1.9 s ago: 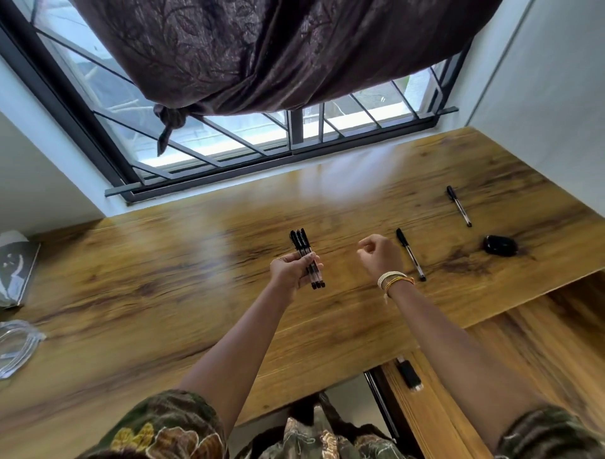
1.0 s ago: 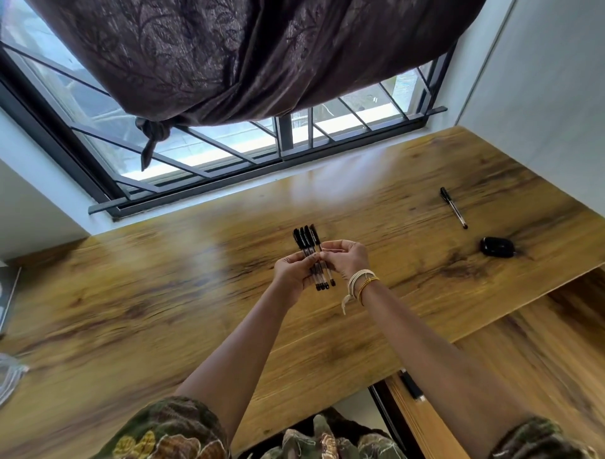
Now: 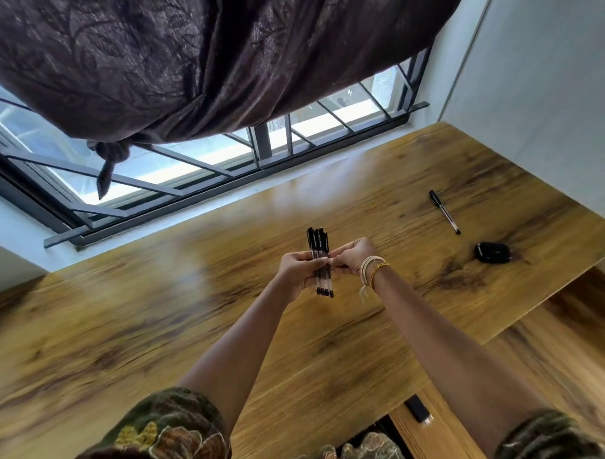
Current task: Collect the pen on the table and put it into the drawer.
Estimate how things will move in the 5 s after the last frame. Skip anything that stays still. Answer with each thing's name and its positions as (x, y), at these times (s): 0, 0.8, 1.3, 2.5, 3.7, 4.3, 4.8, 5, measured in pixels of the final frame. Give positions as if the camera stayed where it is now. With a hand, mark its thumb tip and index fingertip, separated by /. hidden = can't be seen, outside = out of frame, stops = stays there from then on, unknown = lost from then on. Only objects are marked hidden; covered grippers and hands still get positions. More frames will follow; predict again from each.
bunch of black pens: (320, 262) (337, 239) (333, 236) (296, 320) outside outside outside outside
black-capped pen: (445, 212) (446, 210) (396, 217) hidden hidden hidden hidden hidden
left hand: (329, 263)/(326, 261) (346, 238)/(342, 236) (343, 234)/(339, 233) (309, 327)/(312, 328) outside outside outside outside
right hand: (330, 263)/(330, 259) (422, 216)/(433, 204) (402, 227)/(401, 219) (313, 337)/(312, 323) outside outside outside outside

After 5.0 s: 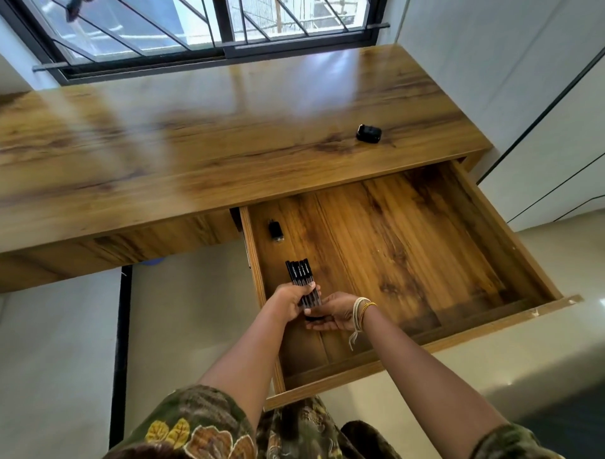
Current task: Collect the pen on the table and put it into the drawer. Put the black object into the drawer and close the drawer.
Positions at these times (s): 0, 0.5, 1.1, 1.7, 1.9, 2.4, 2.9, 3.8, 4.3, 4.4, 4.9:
small black case: (369, 133) (369, 133) (369, 133) (369, 133) (369, 133) (369, 133) (369, 133) (350, 128) (318, 165) (315, 178) (322, 249)
left hand: (316, 288)/(315, 286) (308, 282)/(293, 283) (289, 289)/(284, 283) (283, 264)/(273, 248) (258, 236)/(255, 220) (185, 191)/(179, 178) (224, 166)/(217, 156) (288, 170)/(273, 130) (271, 203)/(265, 171) (268, 218)/(263, 182) (273, 262)/(260, 232)
right hand: (307, 315)/(307, 315) (302, 314)/(302, 312) (307, 309)/(317, 316) (306, 269)/(313, 273) (289, 244)/(292, 249) (220, 196)/(222, 200) (249, 164)/(256, 166) (339, 129)/(351, 131) (300, 164)/(321, 164) (296, 177)/(317, 179) (320, 249)/(326, 244)

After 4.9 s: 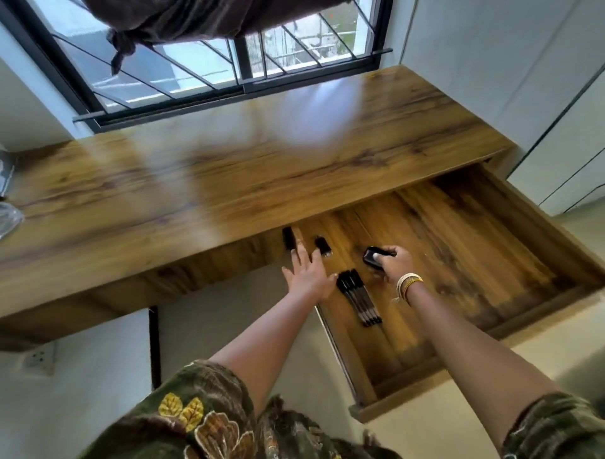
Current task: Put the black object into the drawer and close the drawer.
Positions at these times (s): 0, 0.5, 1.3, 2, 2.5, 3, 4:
small black case: (377, 257) (392, 335) (382, 349) (382, 349) (382, 349) (382, 349) hidden
wooden drawer: (442, 265) (442, 265) (442, 265) (442, 265) (431, 254) (400, 216) (378, 214)
left hand: (335, 274)/(315, 247) (346, 335)/(322, 289) (367, 371)/(337, 324) (447, 444)/(430, 423) (465, 359)/(443, 358) (421, 292)/(404, 294) (359, 188)/(348, 202)
right hand: (375, 258)/(379, 252) (394, 338)/(394, 335) (402, 347)/(418, 355) (481, 406)/(461, 388) (504, 332)/(491, 322) (453, 271)/(445, 266) (391, 172)/(390, 183)

